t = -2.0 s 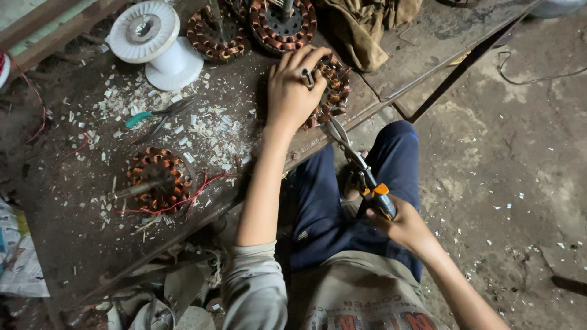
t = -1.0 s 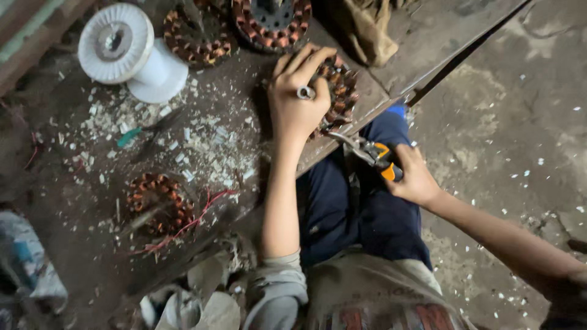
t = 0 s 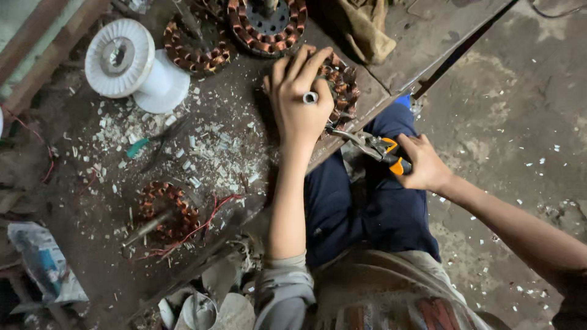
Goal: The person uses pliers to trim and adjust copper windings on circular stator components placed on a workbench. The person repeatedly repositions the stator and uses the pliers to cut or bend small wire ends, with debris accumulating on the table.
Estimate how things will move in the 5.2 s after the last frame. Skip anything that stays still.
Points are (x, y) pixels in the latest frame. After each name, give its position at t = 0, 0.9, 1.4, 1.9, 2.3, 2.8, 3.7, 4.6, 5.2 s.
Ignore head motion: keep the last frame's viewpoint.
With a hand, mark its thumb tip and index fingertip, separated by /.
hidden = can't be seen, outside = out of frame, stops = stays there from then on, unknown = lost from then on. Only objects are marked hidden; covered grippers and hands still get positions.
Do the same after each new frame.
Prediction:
metal snips with orange and black handles: (378, 150) (376, 158) (374, 156) (375, 164) (371, 159) (373, 190) (349, 188) (431, 163) (432, 158)
copper-wound stator with frayed coils: (321, 90) (320, 103) (321, 106) (317, 105) (318, 107) (317, 107) (312, 105) (295, 122) (99, 173)
left hand: (314, 82)/(325, 52) (317, 94)/(330, 62) (314, 91)/(329, 63) (318, 90)/(329, 64) (314, 89)/(326, 63) (316, 90)/(329, 64) (313, 88)/(325, 64) (302, 119)/(253, 105) (84, 171)/(54, 186)
right hand: (396, 174)/(399, 152) (391, 180)/(396, 161) (391, 182)/(398, 157) (386, 196)/(388, 165) (386, 192)/(390, 163) (389, 230)/(374, 212) (352, 233)/(347, 204) (427, 193)/(404, 177) (417, 199)/(405, 183)

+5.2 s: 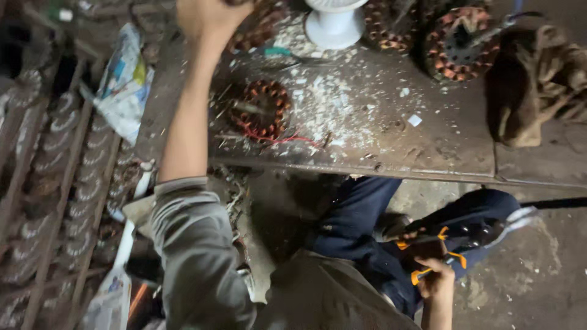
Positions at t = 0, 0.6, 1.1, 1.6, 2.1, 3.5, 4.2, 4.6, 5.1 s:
metal snips with orange and black handles: (463, 238) (424, 245) (325, 192) (361, 184) (386, 192) (397, 214) (406, 207) (417, 200) (415, 196)
copper-wound stator with frayed coils: (252, 20) (245, 40) stops
copper-wound stator with red lead wires: (262, 110) (262, 110) (262, 110) (262, 110) (341, 97) (378, 108) (376, 106) (378, 104) (381, 101)
left hand: (243, 8)/outside (293, 191)/(285, 165) (359, 200)/(342, 181) (266, 128)/(240, 109) (354, 94)/(343, 97) (392, 109)/(380, 109) (393, 108)/(382, 108) (390, 100)/(382, 105) (393, 94)/(381, 102)
right hand: (422, 257)/(423, 239) (393, 261)/(404, 241) (346, 210)/(350, 192) (363, 222)/(371, 219) (389, 231)/(397, 238) (388, 259)/(398, 258) (416, 244)/(421, 241) (415, 231)/(421, 245) (414, 230)/(425, 241)

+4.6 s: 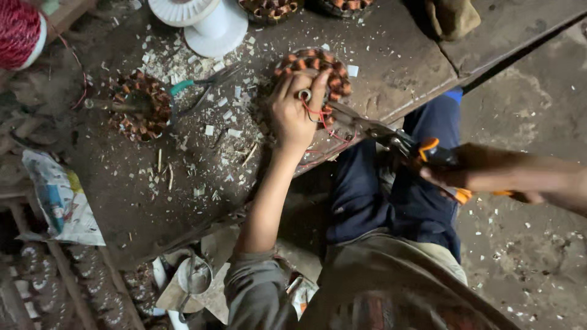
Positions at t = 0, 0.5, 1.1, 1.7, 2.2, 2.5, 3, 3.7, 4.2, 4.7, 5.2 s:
metal snips with orange and black handles: (405, 147) (401, 141) (388, 154) (374, 160) (379, 159) (357, 169) (366, 164) (368, 179) (367, 186) (367, 182) (405, 161)
copper-wound stator with red lead wires: (312, 84) (313, 78) (317, 82) (325, 77) (318, 79) (333, 88) (351, 70) (351, 70) (351, 70) (327, 83) (329, 62)
left hand: (320, 77)/(316, 84) (319, 68)/(313, 81) (318, 86)/(314, 97) (332, 80)/(326, 88) (323, 80)/(319, 92) (342, 94)/(334, 101) (355, 168)/(338, 147) (371, 175)/(363, 162) (320, 175)/(291, 154) (336, 45)/(335, 79) (327, 46)/(315, 36)
right hand: (419, 181)/(432, 186) (418, 178)/(433, 178) (406, 186)/(403, 168) (379, 199)/(380, 192) (390, 204)/(389, 199) (366, 200)/(362, 192) (358, 209)/(359, 203) (368, 226)/(359, 224) (378, 229)/(371, 223) (380, 229)/(370, 211) (421, 215)/(421, 179)

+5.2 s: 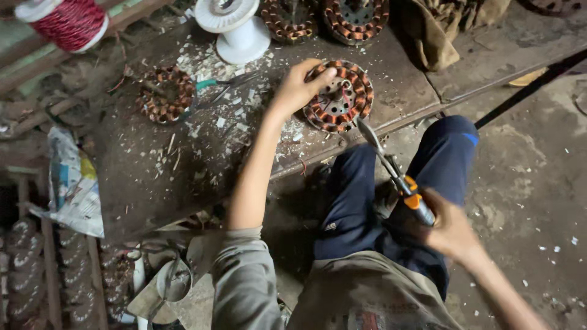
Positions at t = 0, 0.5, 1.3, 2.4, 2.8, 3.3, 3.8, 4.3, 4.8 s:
metal snips with orange and black handles: (398, 177) (402, 197) (417, 210) (379, 213) (405, 196) (407, 156) (417, 158) (395, 184) (412, 164)
copper-wound stator with red lead wires: (338, 95) (345, 124) (344, 133) (348, 136) (344, 131) (344, 125) (347, 129) (343, 132) (344, 123)
left hand: (334, 75)/(327, 71) (335, 95)/(326, 103) (337, 103)/(333, 98) (336, 102)/(334, 103) (335, 98)/(329, 98) (336, 94)/(335, 91) (335, 95)/(339, 92) (331, 94)/(337, 92) (331, 86)/(337, 85)
right hand: (412, 227)/(413, 194) (437, 238)/(423, 202) (447, 256)/(449, 251) (403, 248)/(399, 221) (448, 233)/(448, 181) (472, 169)/(452, 124) (472, 177)/(436, 152) (414, 211)/(404, 193) (457, 199)/(459, 137)

